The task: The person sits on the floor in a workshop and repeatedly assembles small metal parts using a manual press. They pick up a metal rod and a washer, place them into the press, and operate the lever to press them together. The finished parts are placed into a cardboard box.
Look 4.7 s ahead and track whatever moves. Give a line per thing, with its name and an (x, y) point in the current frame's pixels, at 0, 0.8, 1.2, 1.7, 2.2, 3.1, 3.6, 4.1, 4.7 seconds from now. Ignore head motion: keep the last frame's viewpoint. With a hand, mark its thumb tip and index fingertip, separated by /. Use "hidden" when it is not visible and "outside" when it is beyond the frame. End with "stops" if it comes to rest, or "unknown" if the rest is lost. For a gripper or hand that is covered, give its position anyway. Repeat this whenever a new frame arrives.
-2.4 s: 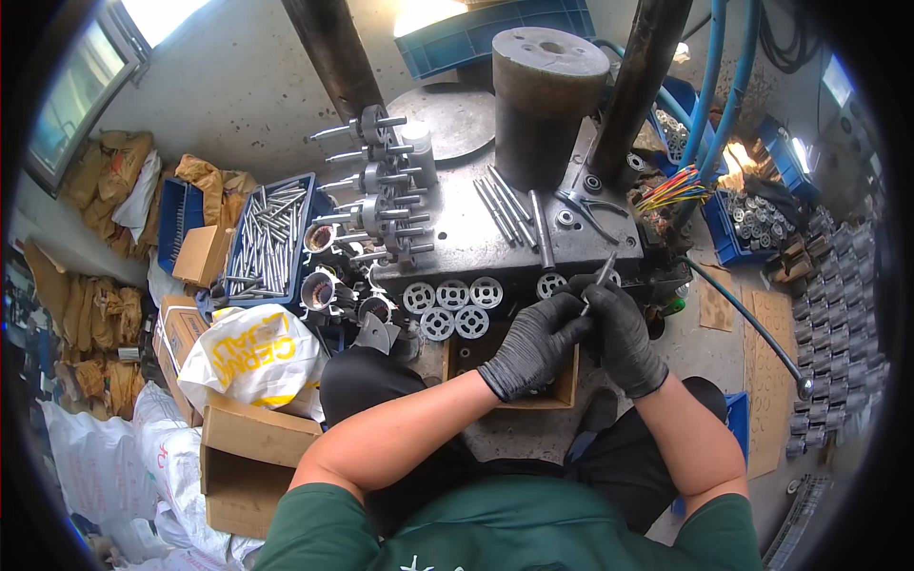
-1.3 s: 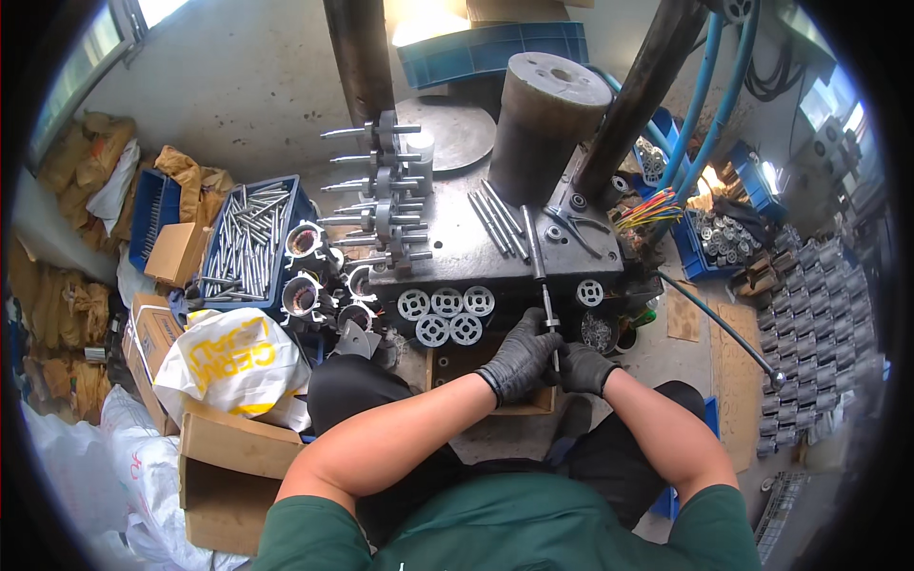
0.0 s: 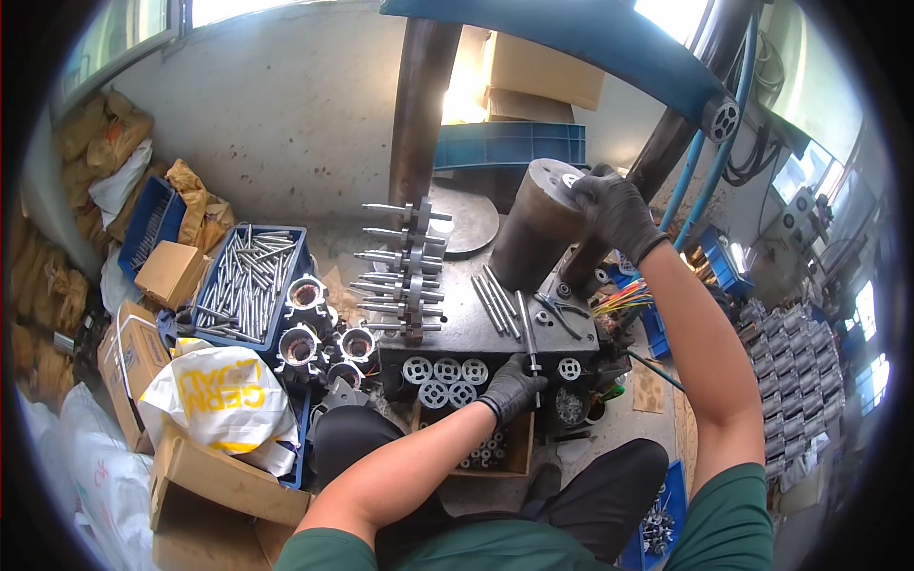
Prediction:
blue press lever with ball knob: (657, 371) (657, 371) (677, 387) (686, 340) (684, 328) (661, 392) (650, 409) (654, 411) (661, 402)
steel pressing sleeve: (526, 323) (568, 322) (490, 169) (510, 94) (527, 84) (549, 90) (562, 96) stops
steel shaft with collar: (536, 375) (546, 373) (558, 245) (548, 167) (551, 161) (556, 150) (564, 155) stops
left hand: (544, 383)/(531, 359) (546, 383)/(551, 345) (562, 233)/(541, 198) (556, 150)/(551, 128) (556, 148)/(555, 132) (563, 155)/(556, 142) (570, 159)/(560, 145) stops
right hand: (577, 194)/(574, 188) (702, 345)/(705, 341) (712, 405)/(713, 396) (729, 290)/(734, 282) (727, 269)/(729, 271) (690, 444)/(688, 427) (668, 471)/(673, 471) (667, 476)/(674, 474) (686, 458)/(680, 449)

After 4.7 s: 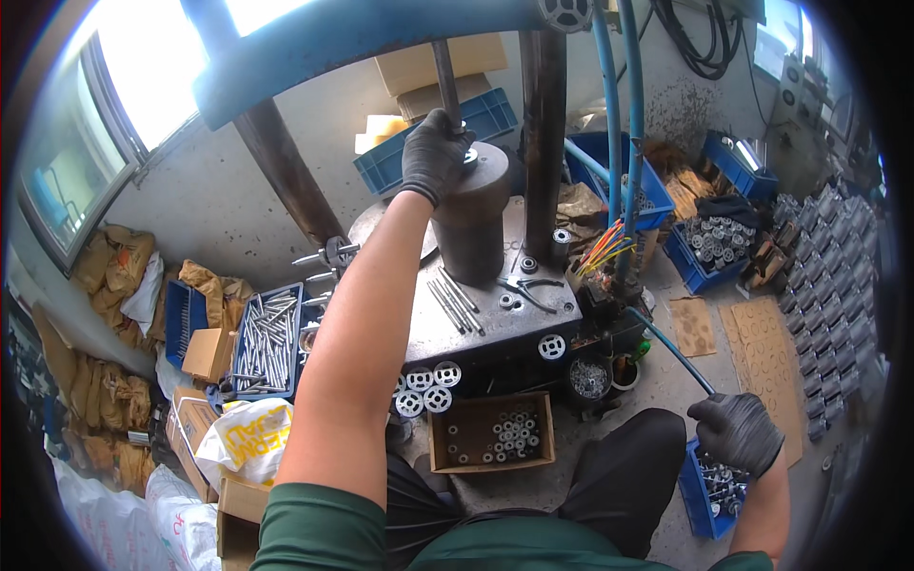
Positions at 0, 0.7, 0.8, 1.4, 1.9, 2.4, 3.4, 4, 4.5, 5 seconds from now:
blue press lever with ball knob: (678, 355) (677, 362) (678, 362) (680, 357) (680, 357) (682, 298) (690, 316) (698, 343) stops
steel pressing sleeve: (447, 81) (448, 92) (450, 93) (450, 95) (451, 95) (448, 97) (483, 319) stops
steel shaft with collar: (464, 136) (459, 147) (461, 148) hidden hidden hidden (503, 382) (511, 391) (384, 378) (378, 372)
round slotted metal rotor: (467, 156) (467, 156) (467, 156) (467, 156) (467, 156) (467, 156) (505, 382) (517, 406) (398, 377) (392, 369)
left hand: (472, 135)/(455, 128) (443, 135)/(456, 121) (448, 135)/(461, 124) (453, 134)/(465, 124) (454, 134)/(465, 126) (458, 138)/(464, 122) (502, 340)/(512, 353) (517, 371)/(524, 377) (375, 369)/(379, 371) (366, 366)/(368, 366)
right hand: (706, 426)/(698, 415) (694, 443)/(699, 437) (695, 444)/(697, 436) (705, 431)/(701, 423) (706, 430)/(699, 421) (735, 238)/(734, 229) (730, 287)/(732, 281) (582, 369)/(579, 355) (522, 386)/(522, 374) (516, 395)/(518, 385)

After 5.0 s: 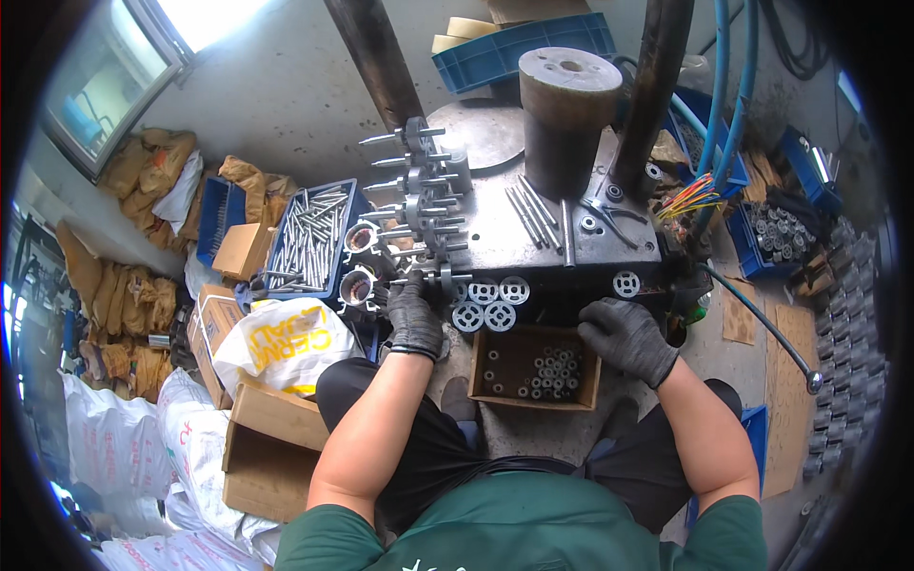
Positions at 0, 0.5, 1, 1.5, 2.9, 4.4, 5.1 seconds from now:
steel shaft with collar: hidden hidden hidden hidden (534, 270) (614, 313) (616, 300)
small metal washer: (588, 223) (588, 223) (588, 223) (588, 223) (615, 256) (621, 288) hidden
left hand: (417, 271)/(420, 271) (395, 274)/(394, 275) (446, 262)/(417, 264) (439, 260)/(410, 256) (538, 279)/(544, 277) (600, 341)/(605, 328) (606, 339)/(612, 322)
right hand: (583, 327)/(585, 317) (581, 329)/(583, 321) (561, 320)/(566, 314) (586, 290)/(589, 287) (629, 253)/(617, 239) (632, 276)/(612, 274) (615, 297)/(598, 298)

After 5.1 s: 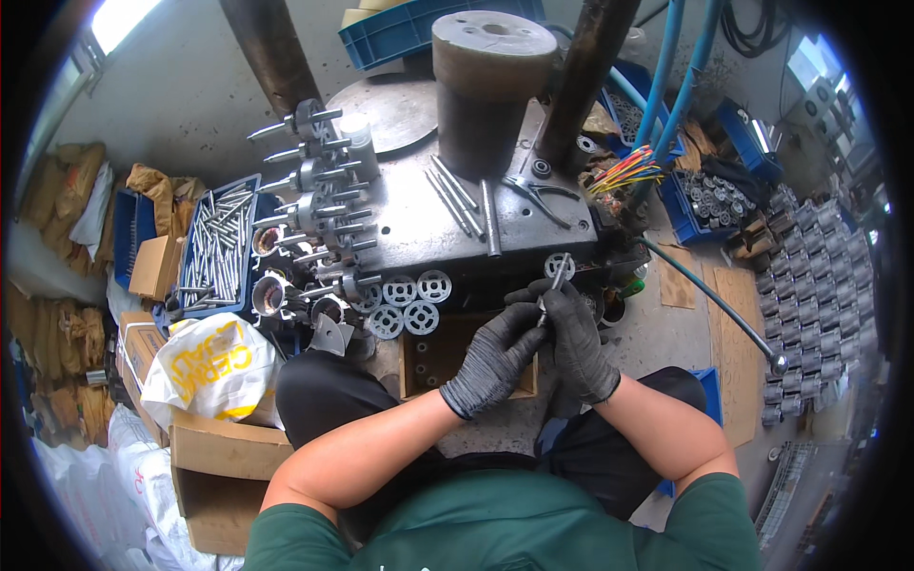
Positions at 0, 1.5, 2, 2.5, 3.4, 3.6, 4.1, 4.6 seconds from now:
blue press lever with ball knob: (718, 298) (718, 298) (718, 298) (718, 298) (704, 291) (701, 289) (712, 237) (699, 219)
steel pressing sleeve: (490, 217) (490, 217) (490, 217) (490, 217) (475, 213) (483, 213) (475, 213) (422, 59)
steel shaft with collar: (553, 290) (615, 248) (606, 246) (552, 223) (494, 297) (501, 292) (499, 282) (506, 144)
left hand: (545, 332)/(549, 312) (505, 69)/(489, 18) (513, 71)/(495, 27) (561, 264)/(539, 206) (502, 298)/(504, 282) (509, 292)/(510, 278) (509, 284)/(505, 262) (512, 130)/(494, 79)
right hand: (552, 289)/(532, 290) (630, 215)/(621, 222) (621, 212)/(611, 215) (559, 237)/(556, 224) (757, 327)/(763, 307) (742, 344)/(749, 325) (772, 188)/(778, 177) (757, 153)/(760, 146)

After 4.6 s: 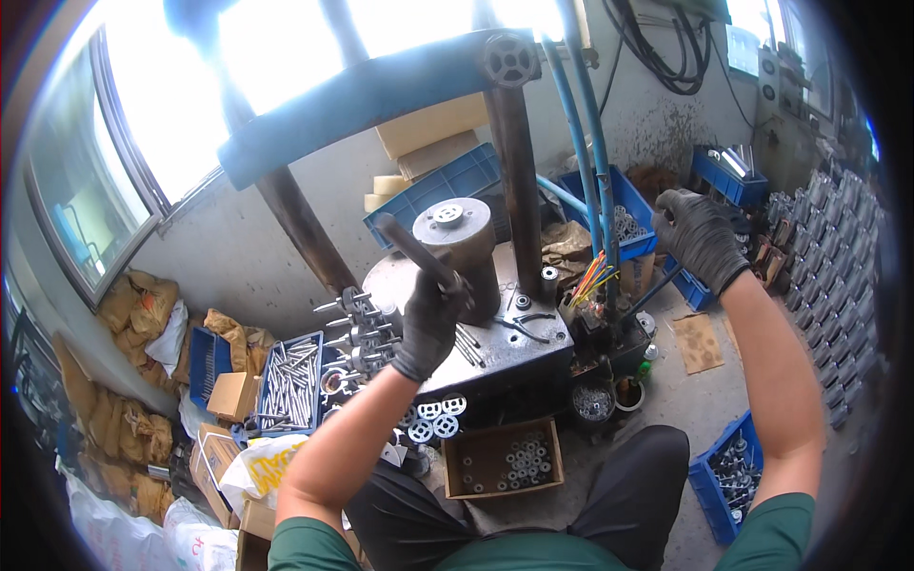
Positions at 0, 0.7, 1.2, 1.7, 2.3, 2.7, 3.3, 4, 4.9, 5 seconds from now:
blue press lever with ball knob: (654, 290) (652, 297) (670, 344) (664, 349) (662, 372) (663, 371) (665, 366) (666, 370) (660, 360) (665, 370)
steel pressing sleeve: (411, 247) (409, 137) (430, 133) (424, 133) (430, 135) (432, 135) (434, 138) (437, 143) (439, 154) (440, 154)
steel shaft with collar: (466, 298) (436, 186) (447, 185) (447, 184) (450, 186) (452, 186) (454, 188) (456, 202) hidden hidden
left hand: (465, 289)/(449, 258) (439, 186)/(431, 174) (451, 186)/(441, 176) (453, 186)/(441, 178) (456, 188)/(442, 182) (456, 188)/(443, 181) (456, 189)/(441, 181) (456, 188)/(447, 182) (440, 189)/(451, 181) (441, 189)/(451, 182)
right hand: (658, 215)/(664, 204) (664, 230)/(672, 220) (694, 363)/(693, 346) (693, 399)/(686, 380) (683, 446)/(692, 443) (684, 441)/(695, 439) (690, 431)/(690, 425) (693, 442)/(696, 438) (698, 427)/(691, 417) (701, 440)/(693, 432)

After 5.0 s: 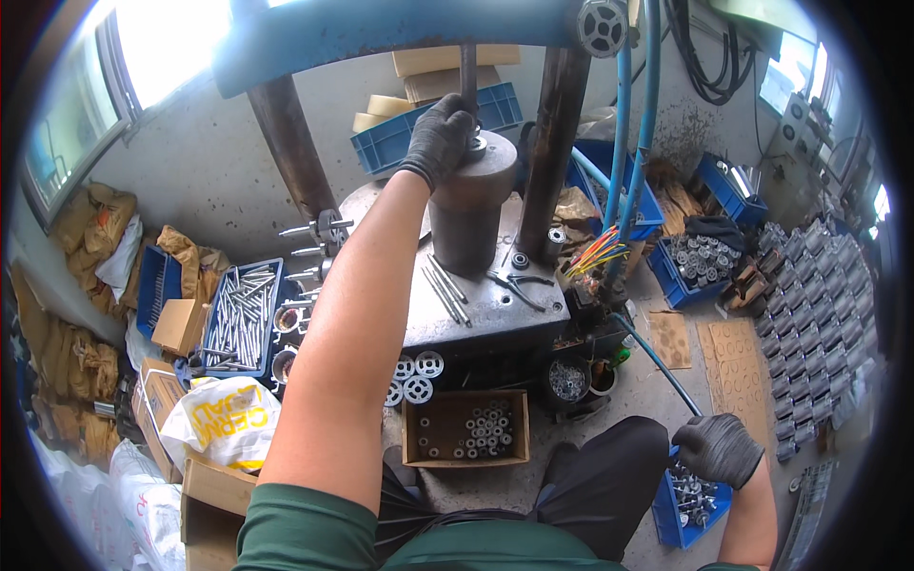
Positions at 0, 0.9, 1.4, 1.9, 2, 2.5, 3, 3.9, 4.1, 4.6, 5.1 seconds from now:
blue press lever with ball knob: (663, 368) (676, 322) (671, 270) (672, 338) (687, 348) stops
steel pressing sleeve: (468, 80) (467, 84) (526, 116) (487, 313) (485, 313) (482, 304) stops
round slotted metal rotor: (476, 144) (476, 144) (492, 275) (502, 396) (503, 384) (510, 389) (388, 371) (366, 350) (352, 345) (346, 345) (341, 345)
steel shaft with collar: hidden hidden hidden (500, 392) (500, 383) (507, 377) (374, 366) (355, 352) (347, 347) (344, 345) (338, 346)
left hand: (463, 117)/(475, 112) (467, 123)/(475, 111) (488, 154)/(497, 136) (503, 345)/(513, 361) (506, 346)/(511, 357) (509, 350)/(518, 364) (357, 350)/(366, 351) (326, 339)/(335, 339) (323, 346)/(333, 344) (357, 366)/(332, 335) (356, 363)/(337, 331)
right hand: (689, 448)/(682, 438) (723, 297)/(722, 286) (684, 169)/(701, 148) (699, 348)/(706, 325) (673, 410)/(679, 388) (545, 386)/(541, 371) (518, 402)/(512, 385) (507, 411)/(502, 396) (508, 414)/(506, 399) (504, 417)/(503, 403) (492, 416)/(491, 404)

